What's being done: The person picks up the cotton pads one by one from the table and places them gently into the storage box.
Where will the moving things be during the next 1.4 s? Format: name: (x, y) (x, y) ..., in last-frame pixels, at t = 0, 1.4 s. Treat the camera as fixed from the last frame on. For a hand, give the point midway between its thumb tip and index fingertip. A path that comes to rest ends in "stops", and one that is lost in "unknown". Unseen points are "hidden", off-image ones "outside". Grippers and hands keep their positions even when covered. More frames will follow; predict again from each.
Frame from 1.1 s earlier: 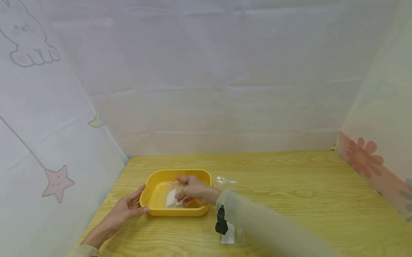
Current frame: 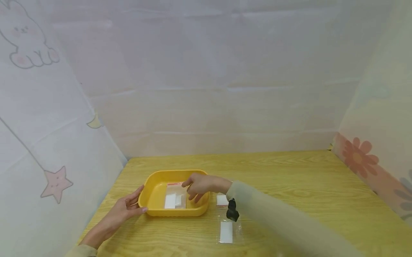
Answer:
cotton pad in clear zip bag: (223, 198) (234, 189)
right hand: (189, 191) (248, 193)

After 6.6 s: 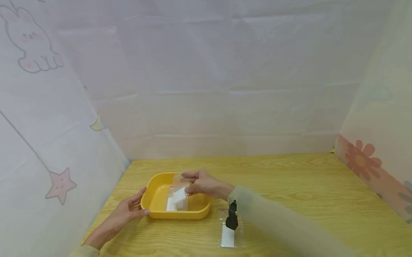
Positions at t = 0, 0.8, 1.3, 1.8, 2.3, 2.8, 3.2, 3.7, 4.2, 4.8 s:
cotton pad in clear zip bag: (181, 188) (178, 198) stops
cotton pad in clear zip bag: (230, 231) (230, 231) (230, 231) (231, 228) (236, 218) (239, 206) stops
right hand: (187, 184) (185, 194) (201, 186) (237, 222) (248, 219) (249, 207) (248, 206) (248, 207) (248, 208) (248, 204)

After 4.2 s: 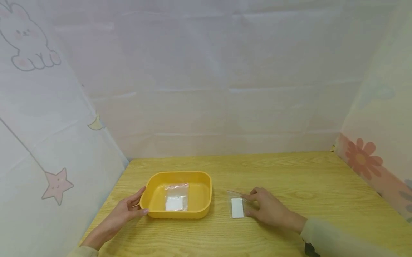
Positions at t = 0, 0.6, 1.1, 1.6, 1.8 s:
cotton pad in clear zip bag: (238, 203) (239, 205) (240, 202) (235, 188) (226, 185)
right hand: (248, 207) (248, 203) (247, 200) (242, 184) (234, 180)

